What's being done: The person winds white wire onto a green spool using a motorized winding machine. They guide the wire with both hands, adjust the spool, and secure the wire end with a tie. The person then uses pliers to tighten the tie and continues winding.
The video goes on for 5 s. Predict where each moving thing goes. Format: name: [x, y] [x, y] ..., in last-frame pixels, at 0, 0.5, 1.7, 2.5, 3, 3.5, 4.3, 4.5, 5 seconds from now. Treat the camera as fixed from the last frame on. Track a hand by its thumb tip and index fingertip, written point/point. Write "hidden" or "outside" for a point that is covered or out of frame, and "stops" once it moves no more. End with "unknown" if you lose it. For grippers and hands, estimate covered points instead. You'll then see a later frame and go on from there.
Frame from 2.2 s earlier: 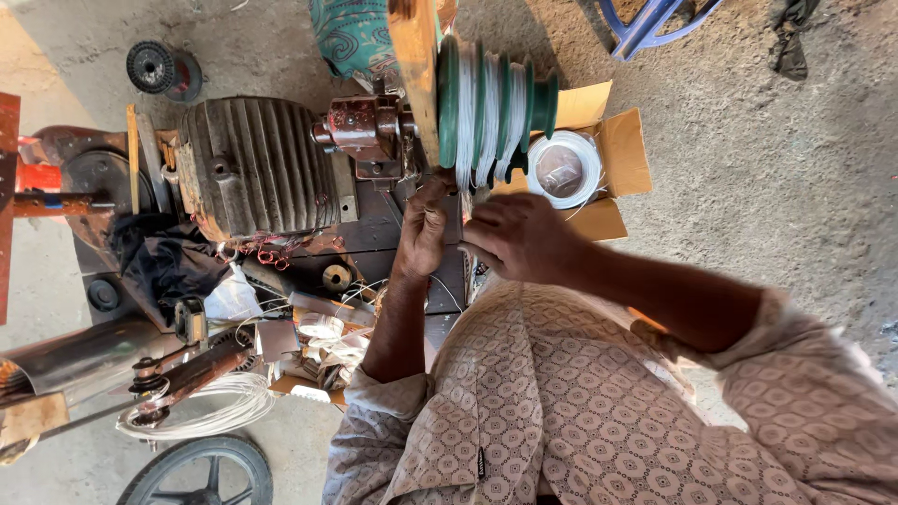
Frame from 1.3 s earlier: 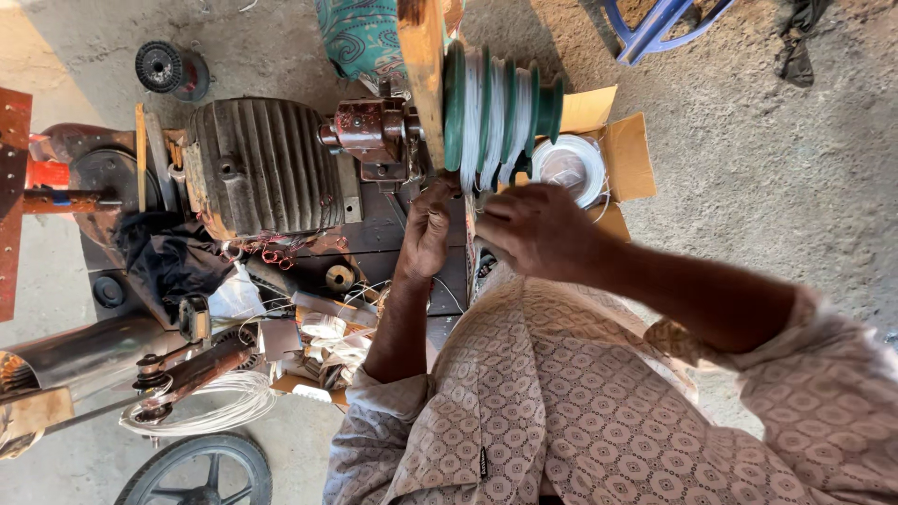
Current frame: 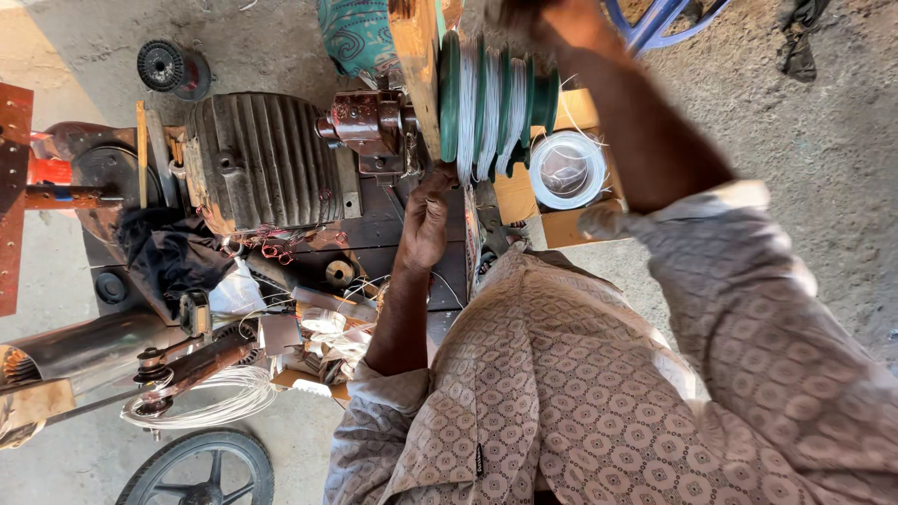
green stepped spool wound with white wire: [492, 107] [493, 108] [492, 105] [492, 109] [495, 106] [500, 100] [540, 64] [532, 56] [493, 112]
left hand: [436, 199]/[460, 169] [436, 205]/[461, 177] [453, 189]/[467, 180] [442, 194]/[464, 176] [444, 194]/[449, 207] [477, 177]/[479, 157] [500, 139]/[491, 122] [490, 127]/[487, 122] [451, 133]/[451, 127]
right hand: [481, 55]/[489, 53] [488, 219]/[498, 217] [478, 26]/[494, 25] [499, 46]/[522, 49] [475, 201]/[485, 215] [484, 233]/[488, 227] [576, 225]/[579, 204] [611, 253]/[599, 236] [698, 237]/[689, 223]

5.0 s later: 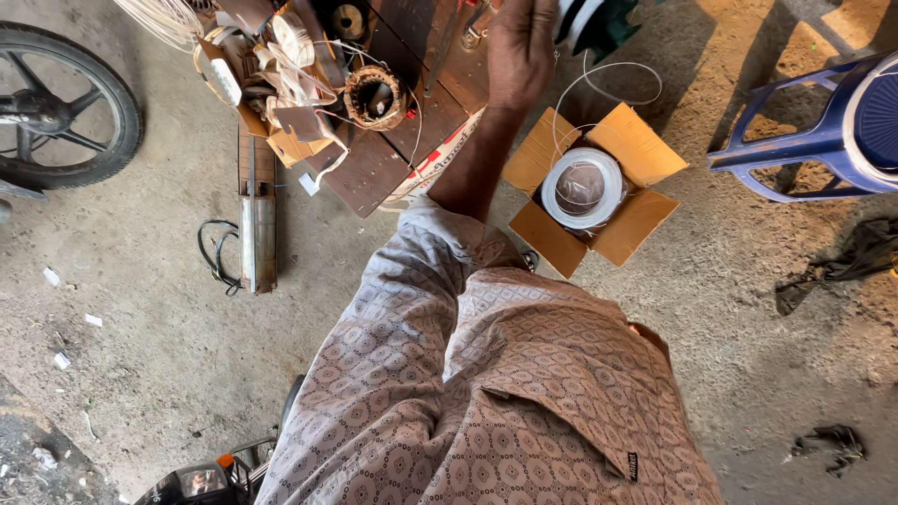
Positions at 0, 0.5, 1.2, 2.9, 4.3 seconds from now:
green stepped spool wound with white wire: [596, 20] outside [580, 10] [492, 29] [543, 55]
left hand: outside [545, 5]/outside [510, 42]/[513, 18] [434, 64]/[437, 8] [483, 100]/[480, 87]
right hand: [603, 313]/[608, 301] [616, 290]/[620, 281] [615, 273]/[618, 262] outside outside

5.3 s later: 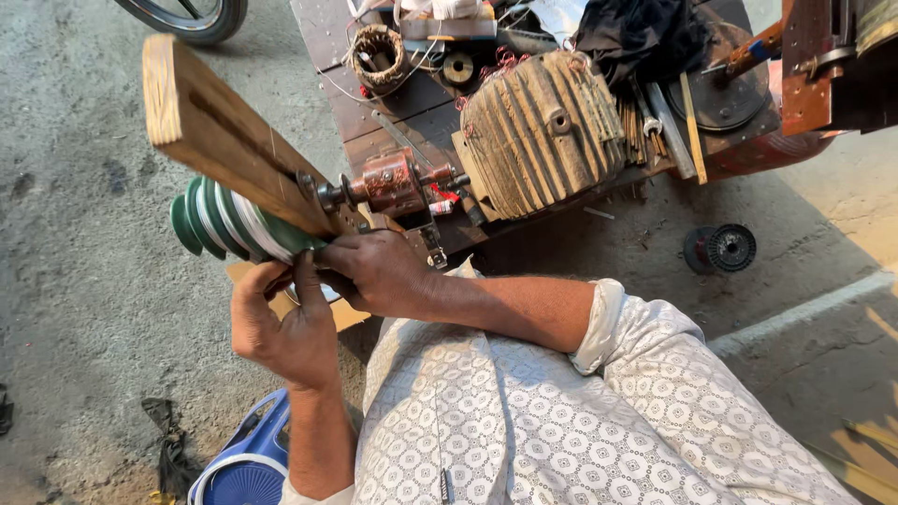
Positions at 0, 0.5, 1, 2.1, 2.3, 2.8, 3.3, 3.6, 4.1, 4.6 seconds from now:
green stepped spool wound with white wire: [239, 224] [249, 255] [234, 253] [223, 246] [224, 242] [229, 241] stops
left hand: [306, 254]/[280, 265] [295, 268]/[271, 285] [257, 290]/[239, 314] [257, 274]/[242, 291] [259, 271]/[242, 287] [268, 274]/[247, 288] [275, 274]/[251, 287] [279, 273]/[253, 286] stops
right hand: [326, 281]/[320, 261] [383, 295]/[372, 264] [578, 102]/[577, 100] [523, 66]/[523, 54] [514, 83]/[504, 79] [518, 63]/[519, 50] [502, 74]/[490, 53] [517, 90]/[508, 65] [500, 93]/[501, 75] [518, 80]/[500, 65]

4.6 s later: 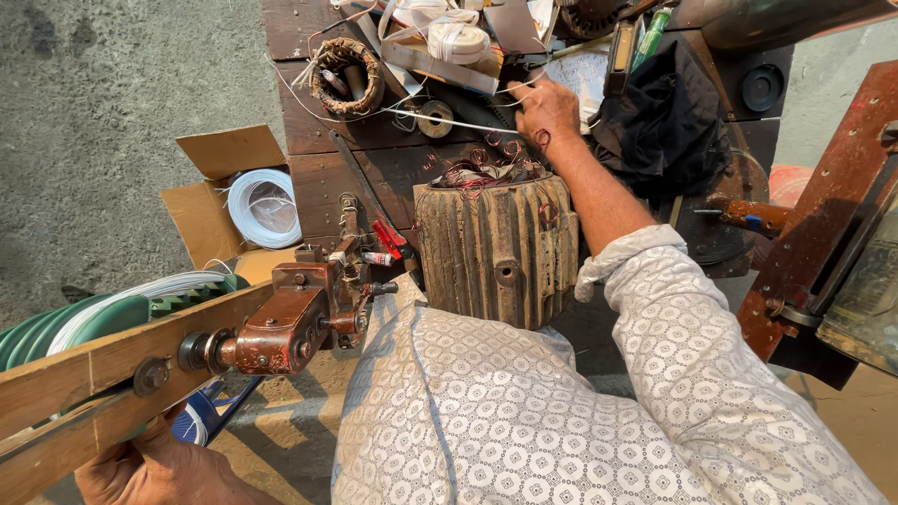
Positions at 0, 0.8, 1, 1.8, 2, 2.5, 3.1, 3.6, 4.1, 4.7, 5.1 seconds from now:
green stepped spool wound with white wire: [95, 330] [100, 331] [100, 329] [102, 327] [101, 322] [111, 313] [121, 302] [149, 311] [176, 278] [173, 292] [188, 277]
short white tie wire: hidden hidden [529, 93] [533, 91] [538, 95] [526, 68] [583, 50] [477, 339] [283, 375] [268, 360] [286, 364]
left hand: [146, 392]/[120, 377] [141, 394]/[106, 383] [146, 393]/[108, 383] [144, 384]/[124, 380] [142, 382]/[126, 381] [147, 387]/[144, 385] [169, 359]/[167, 364] [212, 331]/[205, 344] [258, 342]/[233, 340] [258, 372]/[249, 358] [255, 345]/[248, 341]
right hand: [520, 113]/[506, 89] [523, 102]/[521, 76] [545, 78]/[547, 71] [534, 71]/[538, 68] [545, 72]/[550, 63] [538, 64]/[535, 65] [595, 45]/[601, 32] [490, 316]/[483, 311] [309, 369]/[284, 375] [271, 359]/[259, 349] [318, 385]/[322, 380]

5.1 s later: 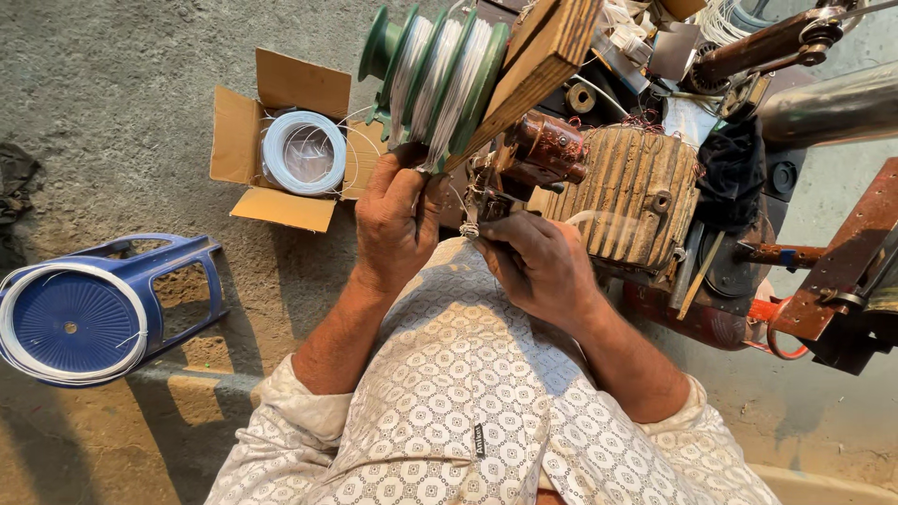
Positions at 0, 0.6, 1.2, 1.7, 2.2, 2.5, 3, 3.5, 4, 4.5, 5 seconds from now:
green stepped spool wound with white wire: [435, 84] [449, 83] [452, 82] [444, 81] [436, 80] [435, 79] [438, 75] [442, 79] [433, 81] [420, 78] [383, 67]
short white tie wire: [463, 208] [501, 177] [484, 167] [475, 164] [454, 193] [450, 194] [456, 212] [445, 209] [425, 209] [380, 214] [309, 168]
left hand: [444, 179]/[433, 175] [443, 177]/[417, 149] [442, 171]/[429, 147] [435, 167]/[425, 154] [447, 178]/[444, 161] [438, 172]/[428, 165] [460, 138]/[421, 135] [425, 181]/[425, 165] [426, 187]/[422, 174] [396, 182]/[389, 166] [333, 131]/[312, 123]
right hand: [480, 240]/[490, 234] [517, 188]/[520, 189] [501, 181]/[504, 178] [489, 173]/[492, 165] [468, 219]/[453, 192] [470, 223]/[449, 188] [468, 237]/[442, 201] [473, 229]/[447, 196] [449, 198]/[438, 158] [417, 183]/[417, 170] [344, 152]/[364, 132]

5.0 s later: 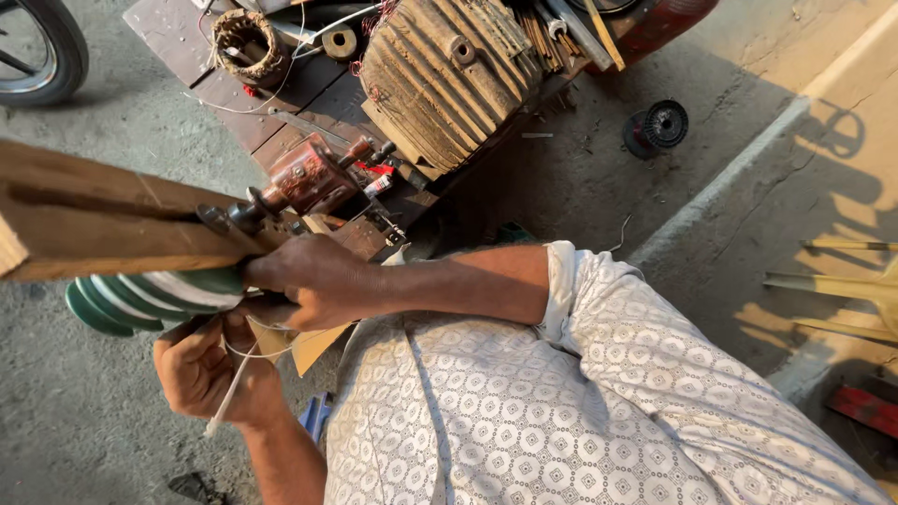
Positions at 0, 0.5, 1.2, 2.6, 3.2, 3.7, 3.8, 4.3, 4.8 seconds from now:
green stepped spool wound with white wire: [154, 295] [174, 258] [181, 263] stops
short white tie wire: [250, 353] [280, 368] [295, 370] [359, 319] [357, 315] [345, 322] [352, 331] [340, 356] [350, 307]
metal pliers: [556, 34] [534, 33] [516, 33] [348, 273] [326, 255] [332, 267] [338, 282] [495, 32] [476, 27]
left hand: [230, 315]/[215, 328] [253, 336]/[218, 345] [236, 379]/[258, 359] [338, 284]/[339, 289] [345, 286]/[347, 285] [328, 294]/[329, 299] [345, 311]/[343, 311] [326, 327]/[327, 323] [348, 301]/[335, 298]
right hand: [252, 318]/[244, 292] [514, 30]/[512, 37] [521, 53]/[532, 54] [386, 271]/[371, 259] [371, 260]/[376, 241] [363, 274]/[369, 252] [374, 281]/[383, 257] [494, 68]/[518, 53] [468, 111]/[476, 108]

